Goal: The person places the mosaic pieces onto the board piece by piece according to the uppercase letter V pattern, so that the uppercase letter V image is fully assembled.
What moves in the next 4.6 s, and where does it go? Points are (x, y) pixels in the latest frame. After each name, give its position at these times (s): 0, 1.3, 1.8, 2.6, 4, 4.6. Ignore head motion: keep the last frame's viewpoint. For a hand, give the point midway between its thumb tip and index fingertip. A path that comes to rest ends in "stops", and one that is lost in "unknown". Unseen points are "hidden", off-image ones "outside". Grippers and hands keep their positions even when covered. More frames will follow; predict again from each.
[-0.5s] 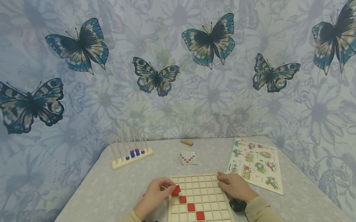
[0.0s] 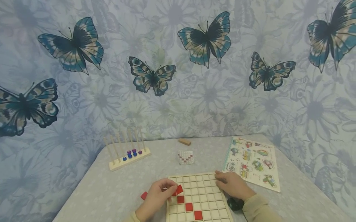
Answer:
red square mosaic tile: (179, 189) (205, 199) (205, 203) (205, 205) stops
left hand: (173, 186) (200, 195) (200, 199) (201, 202) stops

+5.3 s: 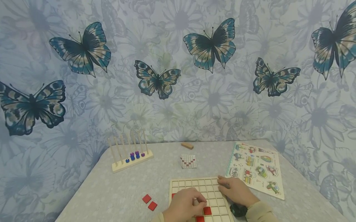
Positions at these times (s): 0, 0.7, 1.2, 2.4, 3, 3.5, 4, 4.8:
left hand: (203, 203) (168, 174) (144, 190) (143, 198) (143, 196) (142, 194) (141, 193) (148, 190)

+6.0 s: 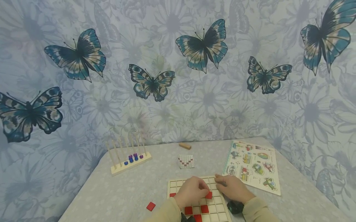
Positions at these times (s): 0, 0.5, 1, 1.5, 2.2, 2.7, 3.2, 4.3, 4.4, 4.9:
left hand: (204, 191) (206, 194) (206, 196) (206, 198) (167, 189) (145, 196) (146, 205) (145, 202) stops

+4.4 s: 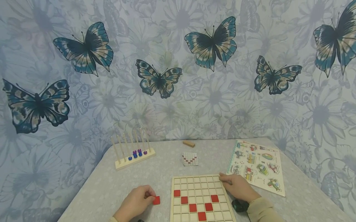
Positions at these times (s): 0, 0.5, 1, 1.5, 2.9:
red square mosaic tile: (156, 200) (157, 200) (157, 200) (157, 195) (219, 189)
left hand: (150, 198) (150, 197) (151, 197) (150, 193) (212, 187)

